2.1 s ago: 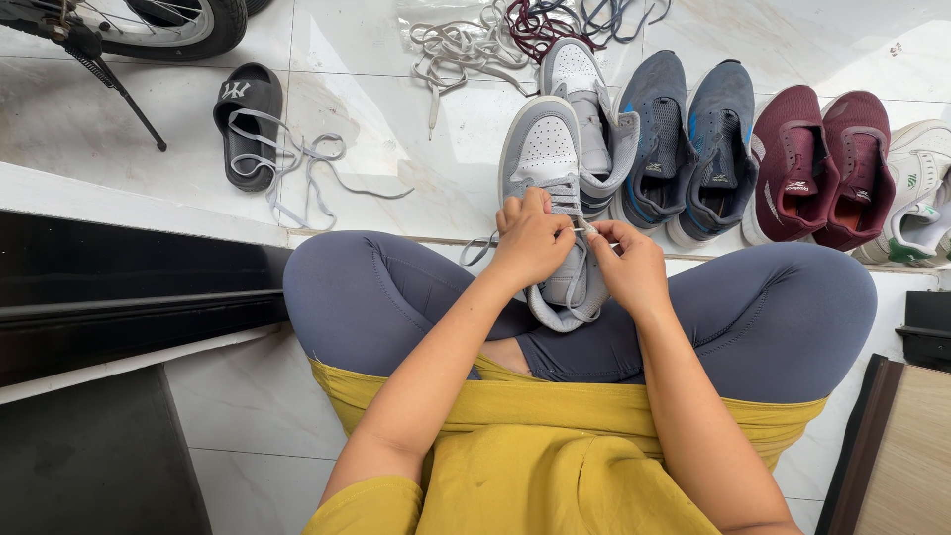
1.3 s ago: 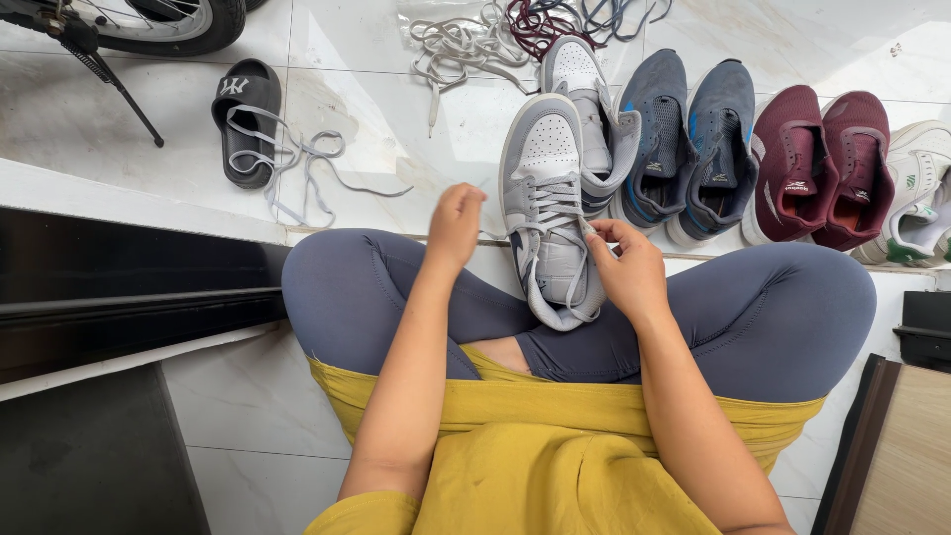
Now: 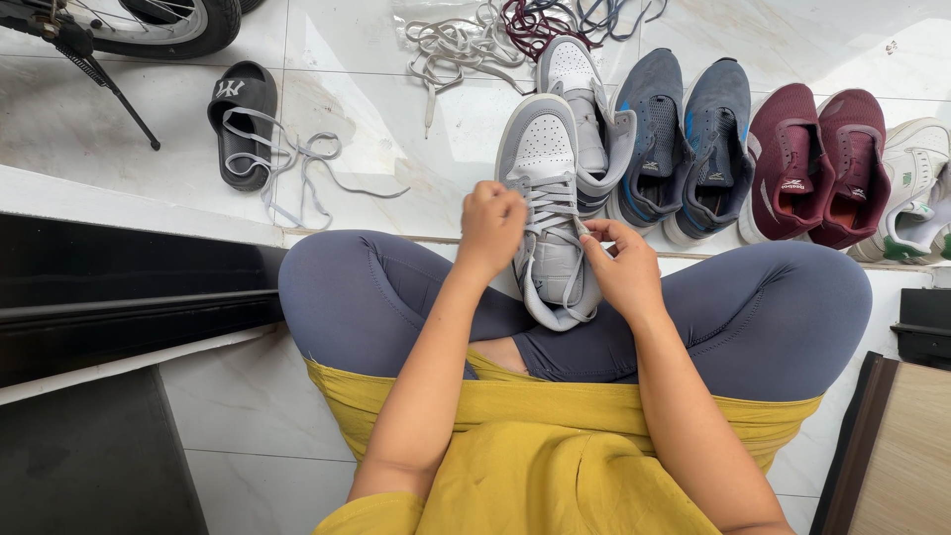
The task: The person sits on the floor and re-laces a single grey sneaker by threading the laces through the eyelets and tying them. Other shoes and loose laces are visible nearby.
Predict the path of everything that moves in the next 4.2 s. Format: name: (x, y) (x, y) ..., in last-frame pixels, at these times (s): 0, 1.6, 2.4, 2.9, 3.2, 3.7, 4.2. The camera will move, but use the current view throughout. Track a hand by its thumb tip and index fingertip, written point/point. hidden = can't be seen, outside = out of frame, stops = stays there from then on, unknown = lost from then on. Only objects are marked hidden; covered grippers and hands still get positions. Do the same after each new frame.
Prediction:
grey flat shoelace: (547, 208) (561, 222) (563, 213) (564, 208) (564, 203) (555, 207) (558, 209)
left hand: (524, 201)/(524, 205) (529, 266)/(521, 211) (558, 258)/(536, 219) (552, 258)/(538, 216) (551, 259)/(533, 214) (541, 262)/(523, 213) (543, 271)/(535, 222)
right hand: (582, 239)/(585, 225) (679, 251)/(667, 247) unknown

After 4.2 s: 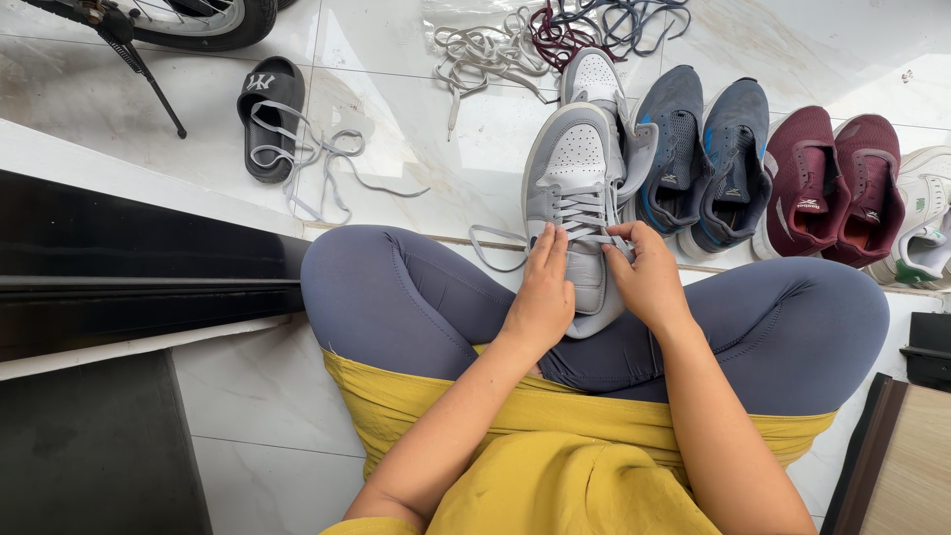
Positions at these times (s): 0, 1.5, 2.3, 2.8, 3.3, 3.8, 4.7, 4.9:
grey flat shoelace: (581, 218) (577, 215) (575, 216) (577, 216) (583, 220) (583, 223) (612, 232) (614, 233)
left hand: (563, 280)/(558, 230) (569, 243)/(559, 234) (559, 247)/(574, 228) (568, 240)/(582, 228) (562, 250)/(555, 225) (561, 248)/(553, 217) (549, 234)/(541, 206) (558, 234)/(554, 217)
right hand: (606, 249)/(611, 231) (583, 245)/(600, 247) (583, 250)/(583, 239) (585, 240)/(594, 227) (623, 249)/(632, 231) (669, 253)/(661, 248) (945, 256)/(902, 273) (919, 251)/(876, 260)

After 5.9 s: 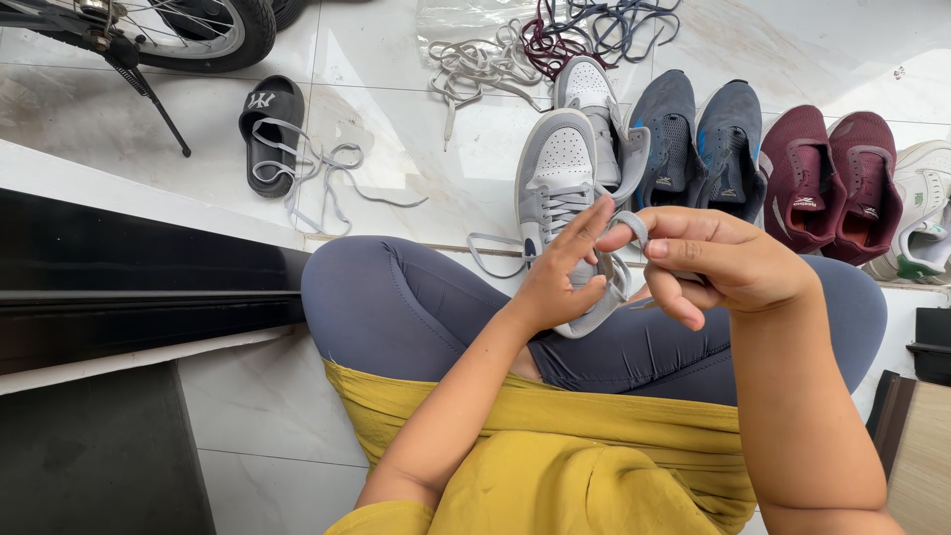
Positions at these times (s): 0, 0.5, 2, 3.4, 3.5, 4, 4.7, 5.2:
grey flat shoelace: (594, 230) (566, 230) (567, 212) (560, 220) (549, 229) (551, 218) (554, 228) (525, 263)
left hand: (602, 278)/(612, 209) (501, 232)/(502, 246) (574, 237)/(570, 229) (530, 240)/(523, 232) (481, 232)/(477, 223) (544, 195)/(523, 183) (515, 249)/(520, 247) (326, 314)/(336, 302)
right hand: (653, 240)/(603, 245) (672, 229)/(663, 254) (600, 229)/(599, 226) (597, 257)/(607, 210) (597, 257)/(606, 210) (590, 258)/(589, 220) (597, 251)/(597, 223) (601, 250)/(593, 229)

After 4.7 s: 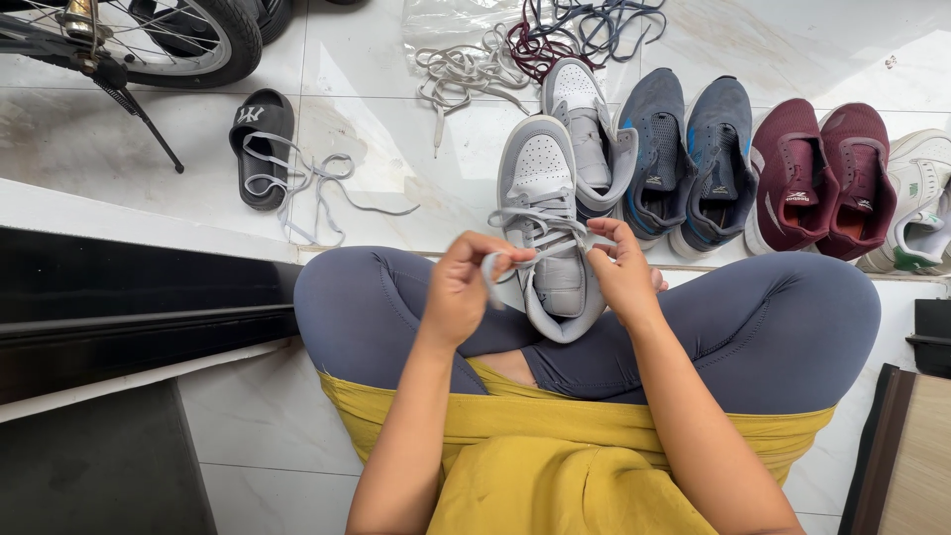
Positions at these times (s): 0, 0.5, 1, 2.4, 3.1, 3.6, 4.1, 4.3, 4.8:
grey flat shoelace: (544, 233) (506, 275) (540, 229) (553, 227) (549, 230) (550, 224) (544, 237) (586, 237) hidden
left hand: (502, 257)/(507, 255) (305, 334)/(314, 321) (544, 263)/(546, 244) (559, 282)/(558, 278) (537, 255)/(532, 257) (570, 254)/(579, 256) (742, 305)/(747, 299) (730, 368)/(739, 359) (585, 307)/(591, 295)
right hand: (590, 254)/(590, 225) (593, 253)/(585, 232) (559, 234)/(573, 230) (584, 254)/(585, 233) (579, 277)/(579, 229) (580, 279)/(582, 227) (588, 248)/(576, 245) (682, 216)/(651, 215) unknown

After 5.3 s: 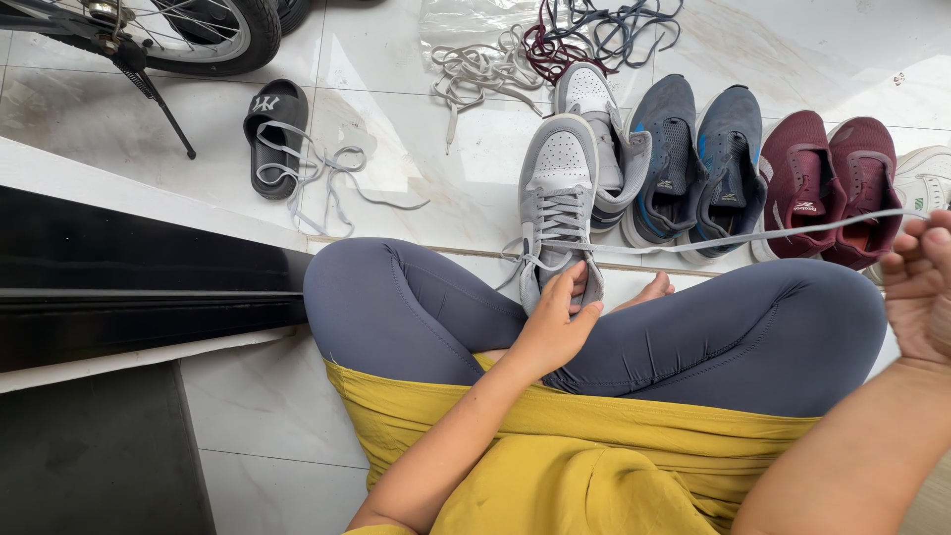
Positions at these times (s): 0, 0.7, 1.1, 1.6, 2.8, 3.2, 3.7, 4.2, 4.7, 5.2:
grey flat shoelace: hidden (569, 234) (567, 235) (564, 225) (548, 257) (560, 239) (559, 235) (562, 232) (558, 252) (559, 249)
left hand: (599, 303)/(580, 261) (590, 276)/(587, 250) (581, 265)/(585, 252) (580, 257)/(579, 255) (520, 343)/(535, 305) (570, 288)/(561, 277) (572, 286)/(561, 280) (569, 299)/(562, 301) (533, 258)/(526, 255) (552, 242)/(556, 248)

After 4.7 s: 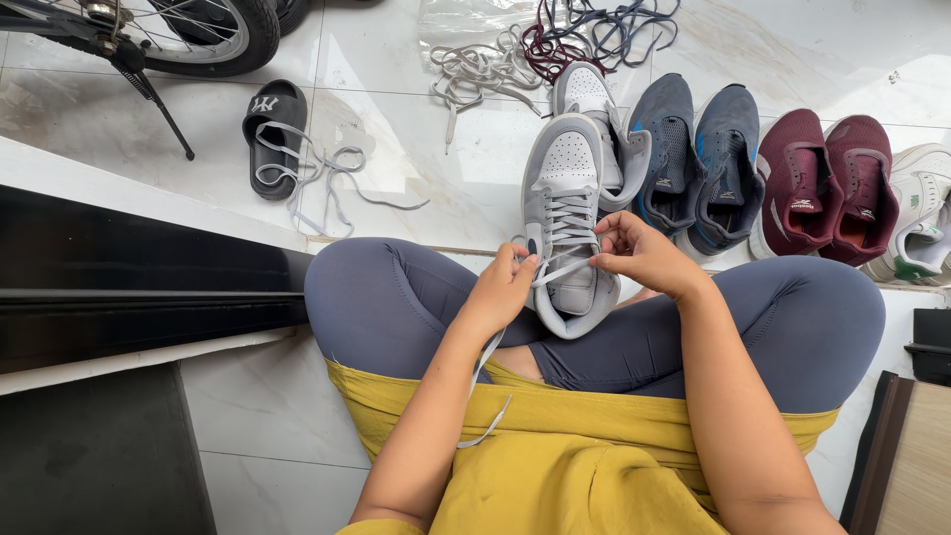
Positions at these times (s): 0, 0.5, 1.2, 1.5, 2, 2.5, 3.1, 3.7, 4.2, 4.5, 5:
grey flat shoelace: (562, 253) (564, 249) (539, 218) (542, 236) (547, 257) (557, 253) (556, 247) (556, 245) (571, 248) (576, 250) (584, 251)
left hand: (537, 258)/(530, 255) (558, 242)/(562, 248) (308, 172)/(329, 164) (359, 187)/(373, 176) (436, 227)/(439, 218) (519, 283)/(534, 262) (544, 253)/(533, 248) (548, 257)/(539, 245) (543, 259)/(535, 257) (532, 247)/(524, 253) (558, 254)/(549, 245)
right hand: (595, 262)/(594, 234) (595, 267)/(581, 241) (603, 262)/(616, 244) (601, 265)/(615, 239) (602, 265)/(600, 221) (602, 273)/(577, 268) (605, 265)/(569, 244) (563, 262)/(566, 257) (655, 256)/(655, 249) unknown

